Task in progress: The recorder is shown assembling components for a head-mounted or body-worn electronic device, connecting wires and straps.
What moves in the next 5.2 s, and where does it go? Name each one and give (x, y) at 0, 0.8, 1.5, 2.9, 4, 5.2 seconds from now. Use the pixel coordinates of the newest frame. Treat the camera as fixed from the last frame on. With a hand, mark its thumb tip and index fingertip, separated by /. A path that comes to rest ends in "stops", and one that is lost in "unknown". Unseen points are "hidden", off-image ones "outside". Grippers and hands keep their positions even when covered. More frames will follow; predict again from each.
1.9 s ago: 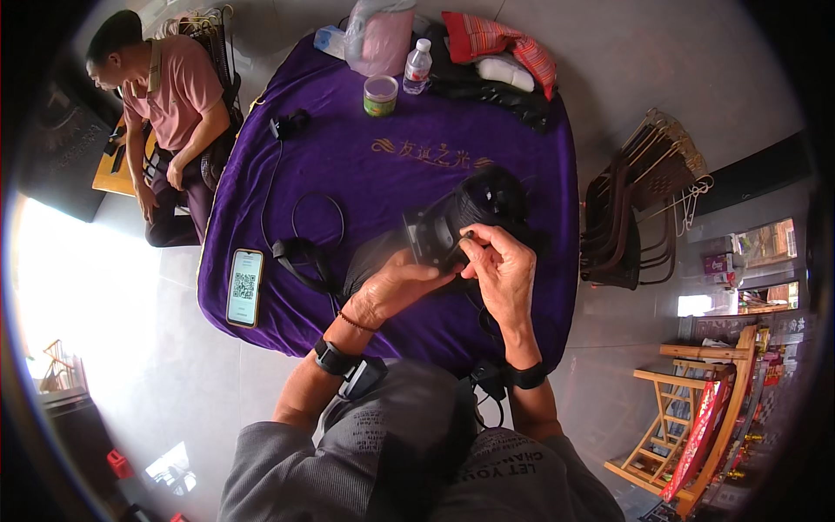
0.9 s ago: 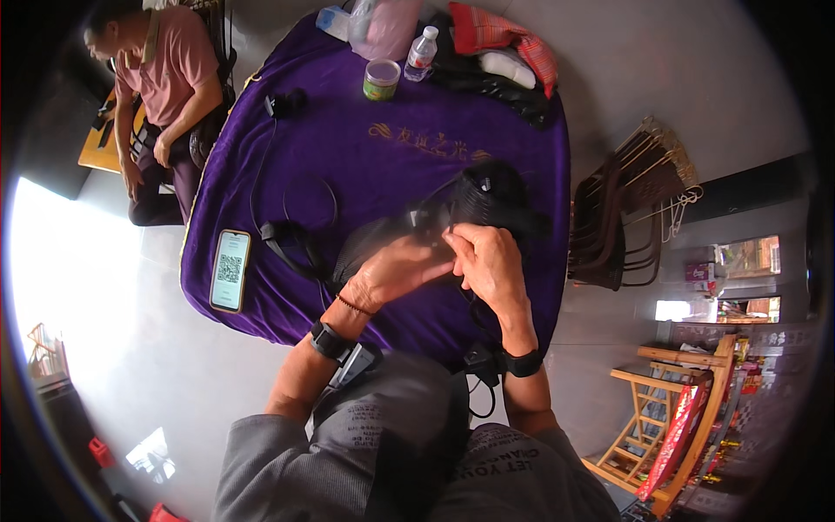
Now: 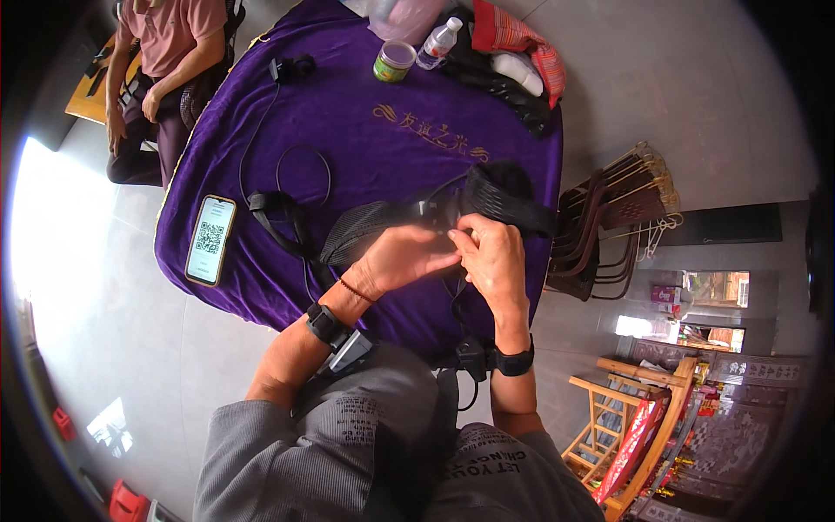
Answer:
black mesh cap with mounted device: (485, 202) (483, 205) (480, 204) (432, 174) (435, 157) (435, 157)
left hand: (427, 229)/(449, 222) (435, 240)/(449, 235) (432, 235)/(451, 220) (371, 128)/(374, 121) (356, 141)/(352, 129) (346, 252)/(347, 252)
right hand: (457, 226)/(458, 227) (458, 230)/(461, 232) (460, 240)/(463, 223) (484, 276)/(487, 262) (480, 296)/(481, 290) (437, 329)/(444, 324)

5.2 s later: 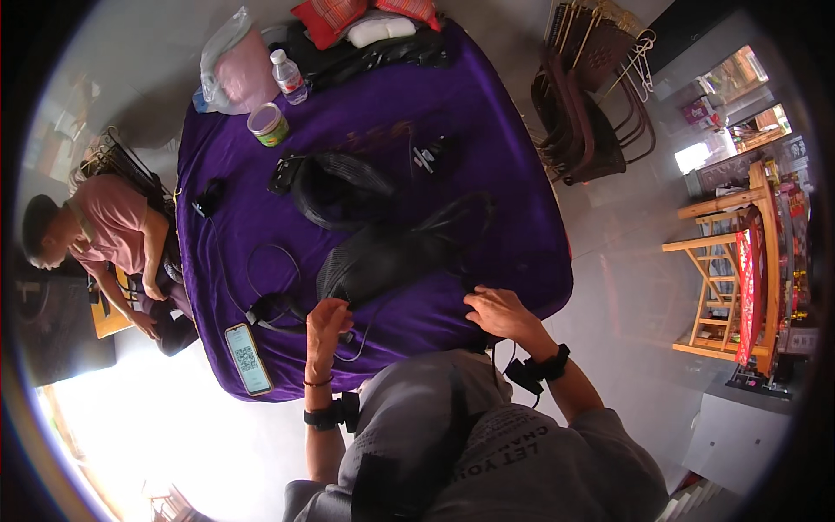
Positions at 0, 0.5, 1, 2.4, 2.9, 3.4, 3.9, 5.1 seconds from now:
black mesh cap with mounted device: (334, 189) (334, 189) (334, 189) (332, 197) (322, 213) (284, 273) (279, 287) (217, 298)
black cable with connector: hidden hidden hidden hidden hidden (405, 175) (391, 173) (575, 31)
left hand: (342, 304)/(346, 301) (342, 306)/(345, 303) (344, 304)/(348, 302) (270, 205)/(261, 201) (249, 248)/(236, 238) (190, 305)/(173, 290) (208, 312)/(184, 304) (185, 338)/(179, 317)
right hand: (468, 313)/(474, 304) (465, 317)/(467, 306) (462, 320)/(464, 308) (454, 325)/(458, 313) (465, 314)/(465, 300) (457, 254)/(459, 237) (394, 181)/(406, 159) (566, 107)/(569, 93)

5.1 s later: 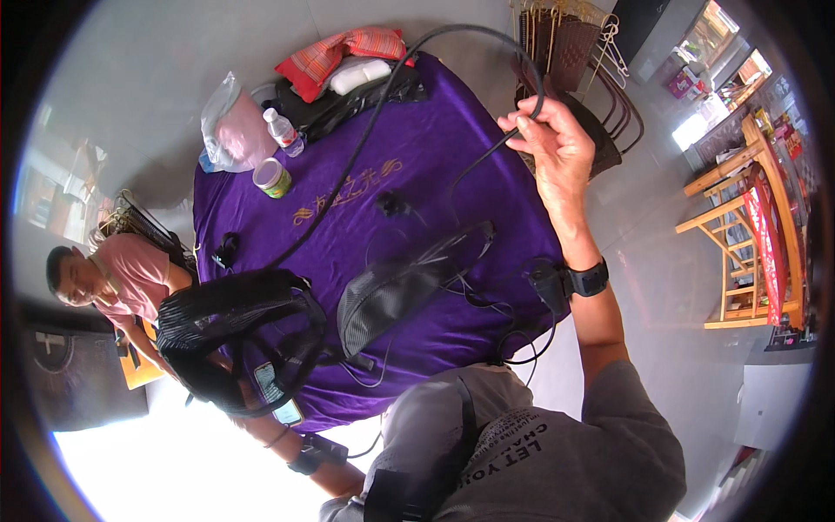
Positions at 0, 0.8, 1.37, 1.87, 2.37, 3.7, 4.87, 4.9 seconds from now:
black mesh cap with mounted device: (241, 333) (256, 326) (262, 327) (254, 333) (261, 330) (346, 231) (348, 242) (348, 242)
black cable with connector: (502, 42) (502, 86) (444, 115) (371, 242) (398, 253) (417, 269) (421, 279) (421, 279)
left hand: (215, 376)/(209, 358) (212, 368)/(212, 344) (225, 362)/(226, 341) (218, 366)/(216, 349) (219, 363)/(222, 341) (290, 260)/(290, 261) (403, 286)/(404, 277) (403, 286)/(404, 277)
right hand: (518, 113)/(518, 100) (539, 120)/(540, 102) (528, 124)/(524, 110) (464, 254)/(465, 245) (425, 252)/(432, 243) (417, 274)/(417, 264) (410, 285)/(407, 275) (410, 285)/(407, 274)

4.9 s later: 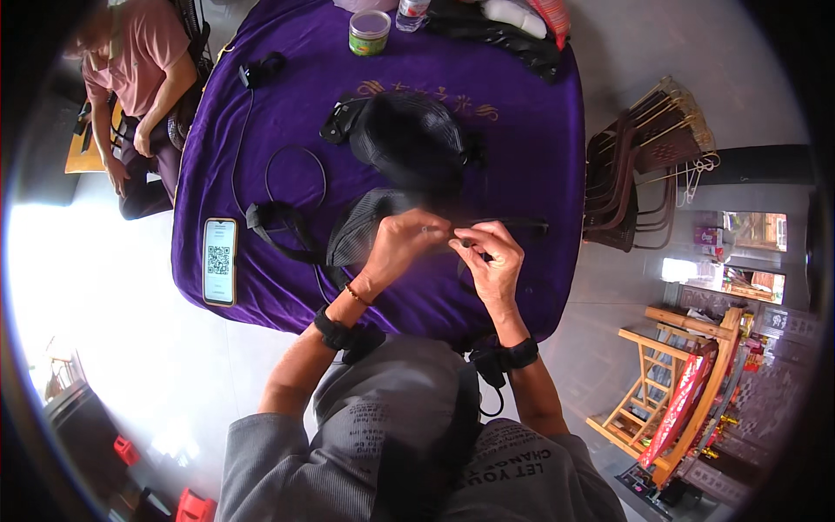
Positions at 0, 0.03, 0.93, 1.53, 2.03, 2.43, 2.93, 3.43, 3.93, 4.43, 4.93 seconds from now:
black cable with connector: (453, 235) (453, 235) (467, 248) (458, 228) (466, 236) (469, 244) (471, 260) (458, 269) (457, 266) (458, 256) (463, 248)
left hand: (437, 231)/(443, 223) (437, 231)/(443, 223) (447, 245)/(455, 232) (457, 264)/(469, 251) (460, 275)/(466, 254) (462, 271)/(468, 250) (441, 271)/(460, 255) (438, 272)/(444, 257) (441, 267)/(440, 264) (445, 261)/(451, 249) (448, 252)/(455, 244)
right hand: (453, 238)/(459, 227) (453, 238)/(460, 227) (470, 252)/(477, 240) (509, 294)/(504, 286) (478, 277)/(492, 270) (467, 280)/(484, 265) (476, 270)/(483, 266) (460, 274)/(464, 258) (457, 273)/(467, 271) (466, 250)/(472, 246) (470, 245)/(472, 240)

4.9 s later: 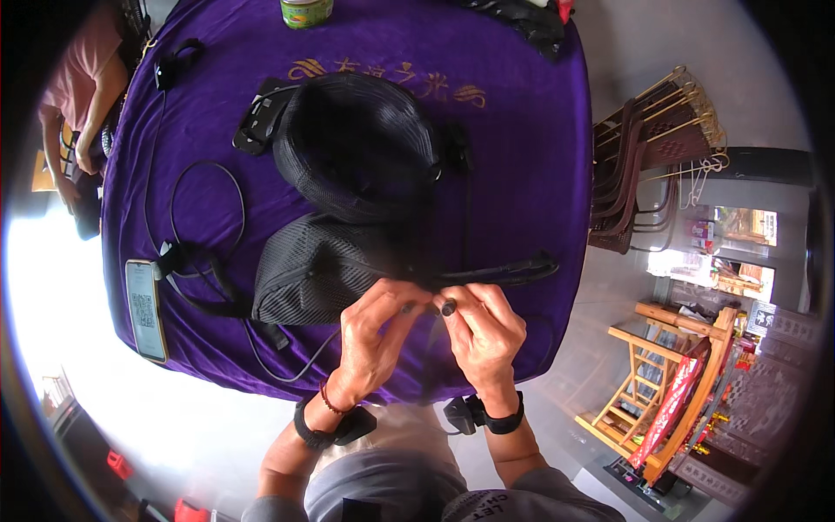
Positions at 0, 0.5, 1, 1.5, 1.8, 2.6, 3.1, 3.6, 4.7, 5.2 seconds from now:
black mesh cap with mounted device: (350, 144) (350, 144) (350, 144) (350, 144) (350, 144) (350, 144) (350, 144) (350, 144) (316, 145) (360, 284)
black cable with connector: (434, 292) (448, 278) (439, 261) (437, 243) (391, 229) (357, 244) (392, 249) (441, 250) hidden hidden
left hand: (413, 303)/(423, 293) (434, 292)/(444, 254) (438, 255)/(441, 253) (433, 236)/(438, 236) (394, 235)/(397, 227) (267, 225)/(266, 178) (291, 269)/(179, 173) (292, 296)/(280, 278) (186, 290)/(225, 260) (273, 260)/(313, 240)
right hand: (445, 295)/(446, 291) (456, 284)/(456, 264) (634, 287)/(656, 264) (485, 283)/(496, 251) (410, 250)/(414, 232) (343, 268)/(341, 259) (380, 262)/(388, 263) (437, 273)/(455, 228) (356, 162)/(361, 162) (394, 350)/(385, 337)

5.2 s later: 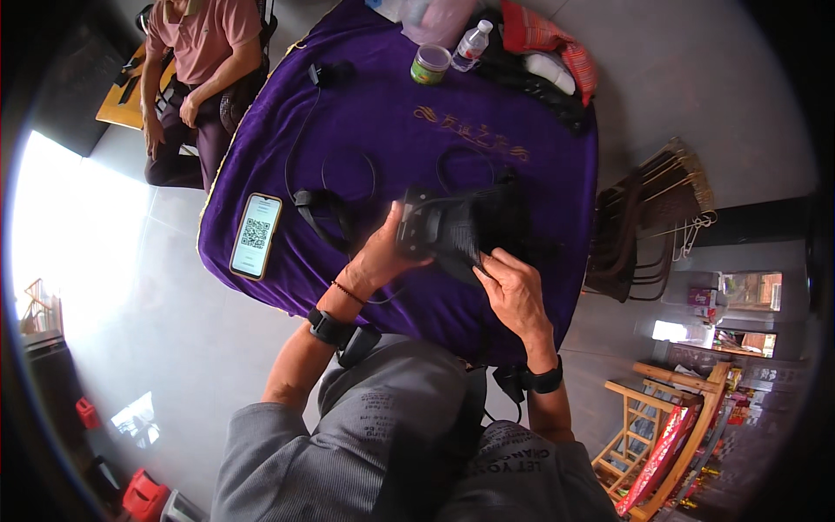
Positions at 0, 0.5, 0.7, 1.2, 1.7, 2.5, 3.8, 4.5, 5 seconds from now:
black mesh cap with mounted device: (463, 228) (466, 231) (468, 231) (466, 229) (467, 230) (470, 222) (463, 224) (472, 214) (474, 213)
left hand: (403, 214)/(422, 214) (400, 207)/(426, 214) (401, 208)/(426, 214) (401, 205)/(429, 212) (401, 210)/(424, 212) (434, 255)/(417, 212) (411, 217)/(430, 221) (406, 209)/(425, 218) (412, 214)/(431, 217)
right hand: (479, 262)/(476, 253) (485, 264)/(482, 252) (487, 264)/(485, 252) (485, 262)/(484, 250) (497, 246)/(513, 224) (456, 242)/(459, 230) (460, 209)/(463, 202) (440, 230)/(447, 235) (447, 227)/(449, 226)

